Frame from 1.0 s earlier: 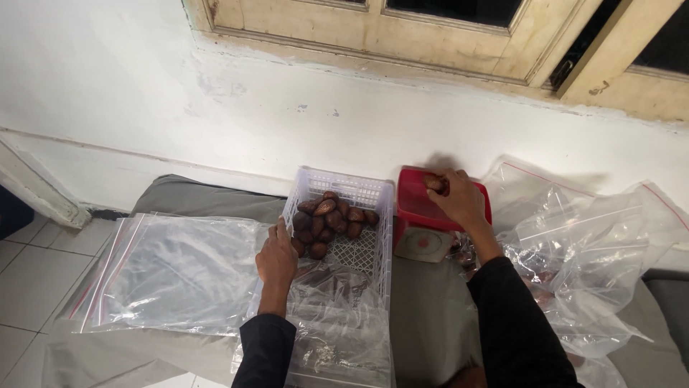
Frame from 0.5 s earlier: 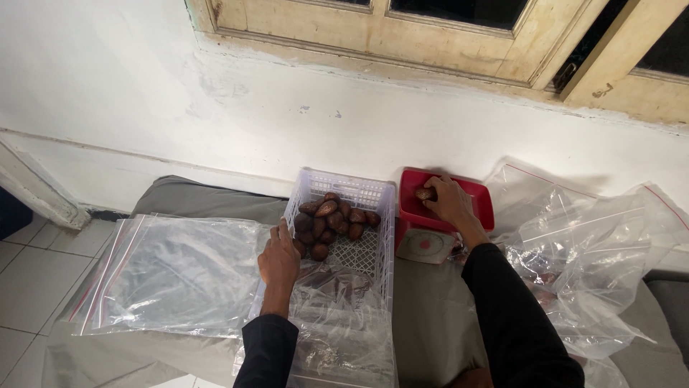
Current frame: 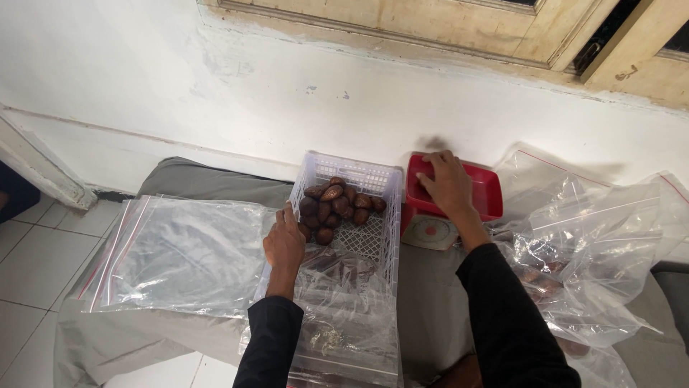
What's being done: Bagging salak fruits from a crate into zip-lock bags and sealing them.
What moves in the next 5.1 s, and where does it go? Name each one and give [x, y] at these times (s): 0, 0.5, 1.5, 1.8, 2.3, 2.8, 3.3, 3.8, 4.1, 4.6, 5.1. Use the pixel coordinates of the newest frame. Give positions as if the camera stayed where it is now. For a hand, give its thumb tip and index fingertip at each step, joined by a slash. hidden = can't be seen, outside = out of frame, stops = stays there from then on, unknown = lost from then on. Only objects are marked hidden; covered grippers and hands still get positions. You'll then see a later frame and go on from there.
brown salak fruit: [324, 235] [322, 235] [409, 185] [468, 185] [452, 183] stops
brown salak fruit: [332, 193] [332, 193] [332, 193] [332, 193] [332, 193] [332, 193] [332, 193] [332, 193] [332, 198] [346, 192] [487, 186]
right hand: [420, 175]/[423, 162] [334, 242]/[321, 231] [398, 198]/[413, 174] [459, 193]/[475, 177] [450, 193]/[457, 175] [459, 186]/[460, 173] [347, 207]/[344, 199] [335, 204]/[339, 187] [335, 205]/[340, 195] [351, 202]/[354, 190] [482, 196]/[502, 183]

